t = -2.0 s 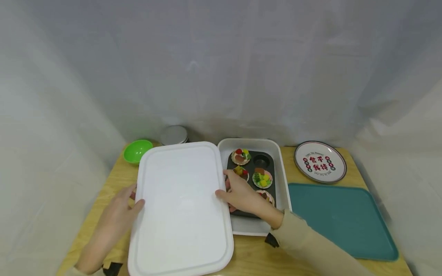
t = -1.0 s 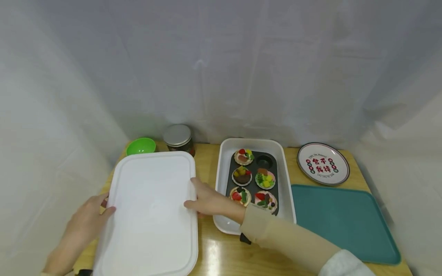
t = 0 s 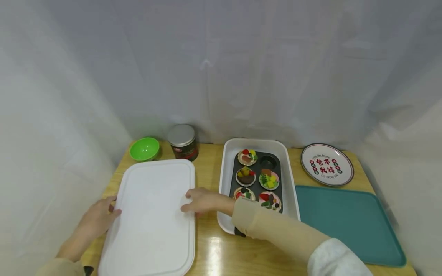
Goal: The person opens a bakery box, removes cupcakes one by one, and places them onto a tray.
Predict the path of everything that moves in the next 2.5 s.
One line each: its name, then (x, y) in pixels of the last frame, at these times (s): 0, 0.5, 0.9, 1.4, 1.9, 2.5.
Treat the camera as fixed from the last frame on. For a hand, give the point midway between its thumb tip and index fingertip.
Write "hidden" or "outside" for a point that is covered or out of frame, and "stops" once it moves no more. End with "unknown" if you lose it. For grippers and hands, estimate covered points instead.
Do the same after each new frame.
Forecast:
left hand: (117, 199) (119, 201) (119, 200) (119, 199) (119, 198) (163, 168)
right hand: (180, 201) (180, 205) (178, 208) (177, 210) (176, 207) (200, 175)

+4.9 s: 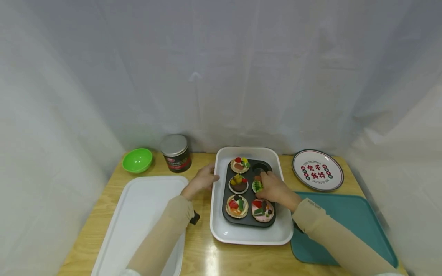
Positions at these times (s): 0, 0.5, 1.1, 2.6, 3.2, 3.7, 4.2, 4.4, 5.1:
cupcake with yellow and green fruit and a biscuit: (260, 185) (262, 181) (269, 174) (300, 193) stops
right hand: (251, 183) (253, 180) (258, 171) (288, 189) (285, 192) (288, 185) (267, 182) (259, 187) (251, 201)

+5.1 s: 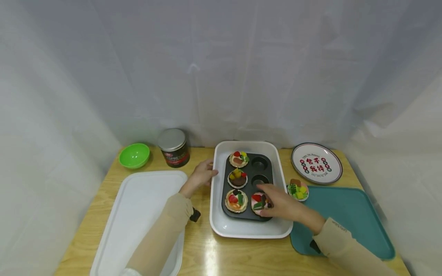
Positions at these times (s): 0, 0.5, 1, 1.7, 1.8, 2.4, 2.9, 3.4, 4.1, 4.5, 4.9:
pink frosted strawberry cupcake: (262, 204) (260, 205) (260, 204) (262, 203) (263, 203) (263, 202) (264, 203) (264, 201) (281, 185) (301, 177) (317, 177)
right hand: (250, 196) (250, 202) (250, 202) (253, 202) (253, 202) (254, 202) (254, 202) (254, 199) (269, 182) (289, 174) (305, 174)

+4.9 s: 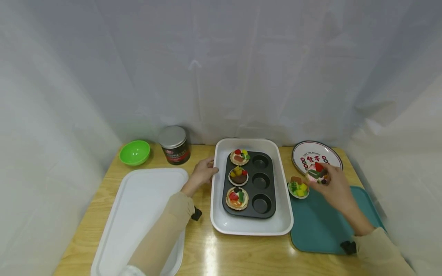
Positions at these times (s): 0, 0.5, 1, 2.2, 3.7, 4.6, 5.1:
pink frosted strawberry cupcake: (318, 175) (327, 181) (327, 186) (325, 189) stops
right hand: (306, 172) (314, 179) (314, 183) (315, 160) (233, 183) (225, 198) (228, 202)

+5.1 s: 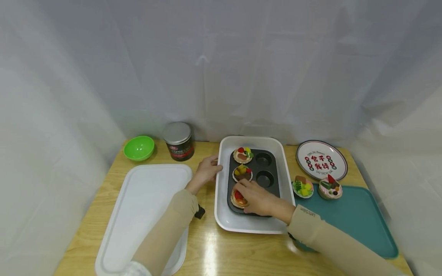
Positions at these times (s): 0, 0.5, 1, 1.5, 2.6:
cream cupcake with red fruit and green leaves: (241, 197) (243, 198) (242, 197) (243, 196) (257, 181)
right hand: (232, 200) (234, 199) (234, 199) (234, 198) (245, 180)

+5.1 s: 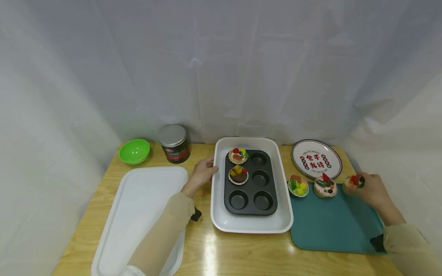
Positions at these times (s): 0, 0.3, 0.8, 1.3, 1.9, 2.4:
right hand: (343, 180) (343, 181) (343, 183) (342, 170) (304, 145) (266, 144)

